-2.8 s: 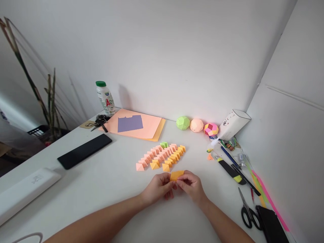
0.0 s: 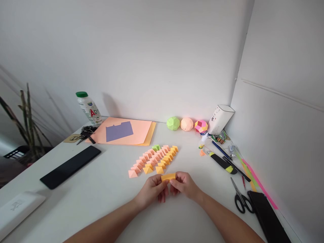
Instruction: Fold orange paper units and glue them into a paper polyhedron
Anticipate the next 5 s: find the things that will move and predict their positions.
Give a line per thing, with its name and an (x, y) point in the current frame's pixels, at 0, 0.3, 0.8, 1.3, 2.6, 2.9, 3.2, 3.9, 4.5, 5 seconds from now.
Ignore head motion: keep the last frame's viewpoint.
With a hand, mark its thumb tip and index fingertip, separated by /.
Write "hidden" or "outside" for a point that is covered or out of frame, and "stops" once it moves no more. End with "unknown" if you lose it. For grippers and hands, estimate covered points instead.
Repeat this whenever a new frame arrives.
small orange paper square: (169, 177) (168, 178) (170, 184) (169, 182) (170, 181) (169, 177) (168, 185) (166, 179) (167, 180) (169, 181)
left hand: (170, 179)/(166, 186) (171, 181)/(168, 187) (169, 188)/(168, 190) (169, 187)/(168, 186) (169, 181)/(162, 186) (172, 181)/(169, 184) (170, 186)/(168, 187) (164, 172)/(163, 179) (166, 172)/(165, 179) (168, 176)/(167, 182)
right hand: (170, 180)/(171, 184) (171, 180)/(172, 183) (172, 189)/(174, 189) (170, 186)/(171, 184) (170, 183)/(172, 183) (171, 179)/(171, 185) (172, 179)/(175, 186) (172, 184)/(176, 189) (171, 190)/(169, 178) (173, 181)/(168, 174)

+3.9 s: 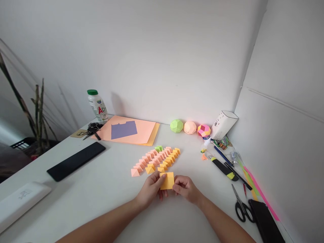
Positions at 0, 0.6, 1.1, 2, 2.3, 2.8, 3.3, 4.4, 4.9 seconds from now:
left hand: (167, 173)/(165, 181) (168, 174)/(166, 181) (170, 178)/(169, 183) (167, 173)/(166, 181) (167, 173)/(167, 181) (167, 175)/(166, 183) (172, 182)/(171, 186) (170, 179)/(169, 185) (171, 179)/(169, 185)
right hand: (173, 186)/(177, 191) (172, 192)/(170, 180) (174, 184)/(170, 176) (175, 190)/(172, 180) (172, 188)/(170, 182) (172, 186)/(170, 182) (174, 181)/(174, 184) (173, 179)/(175, 174) (173, 180)/(174, 186)

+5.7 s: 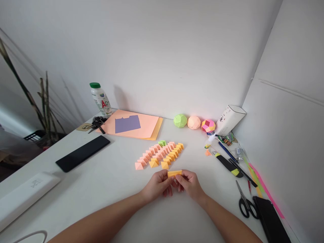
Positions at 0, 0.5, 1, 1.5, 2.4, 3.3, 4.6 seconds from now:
small orange paper square: (175, 173) (175, 173) (175, 176) (173, 172) (174, 173) (175, 178) (175, 181)
left hand: (175, 175)/(171, 181) (175, 174)/(171, 181) (176, 177)/(172, 183) (174, 174)/(172, 180) (173, 173)/(165, 174) (174, 174)/(176, 179) (174, 178)/(175, 173)

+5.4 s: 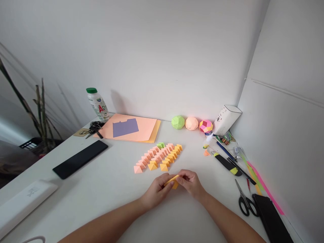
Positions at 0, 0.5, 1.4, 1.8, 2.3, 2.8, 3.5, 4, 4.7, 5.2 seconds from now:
left hand: (174, 181)/(181, 179) (174, 181)/(179, 185) (175, 180)/(175, 184) (175, 179)/(174, 179) (174, 178)/(173, 180) (172, 176)/(170, 181) (174, 179)/(171, 183) (169, 178)/(166, 185) (173, 177)/(169, 182) (173, 177)/(168, 182)
right hand: (177, 178)/(178, 182) (176, 178)/(177, 180) (176, 180)/(174, 180) (175, 179)/(172, 176) (175, 179)/(172, 180) (175, 178)/(173, 181) (175, 179)/(173, 182) (175, 178)/(175, 183) (177, 177)/(177, 182) (176, 179)/(177, 178)

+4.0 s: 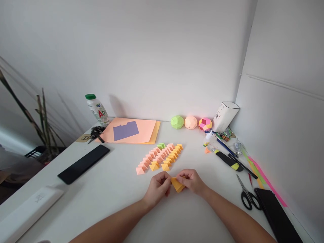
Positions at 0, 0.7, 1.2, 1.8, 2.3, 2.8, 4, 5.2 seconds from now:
left hand: (171, 177)/(168, 184) (174, 176)/(171, 180) (174, 176)/(170, 181) (169, 170)/(169, 175) (172, 172)/(169, 177) (172, 172)/(169, 170) (173, 175)/(171, 171) (174, 179)/(177, 172)
right hand: (177, 177)/(177, 181) (178, 176)/(179, 180) (178, 177)/(178, 177) (180, 173)/(183, 175) (179, 173)/(182, 176) (179, 173)/(179, 175) (179, 175)/(179, 171) (178, 177)/(182, 181)

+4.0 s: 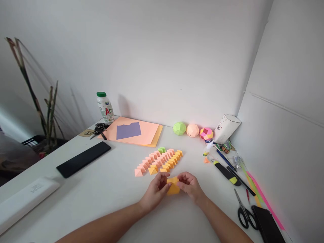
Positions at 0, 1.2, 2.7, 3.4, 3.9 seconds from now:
left hand: (171, 182)/(169, 177) (171, 185)/(175, 179) (172, 188)/(175, 193) stops
right hand: (177, 182)/(177, 179) (176, 184)/(179, 189) (176, 183)/(178, 184) stops

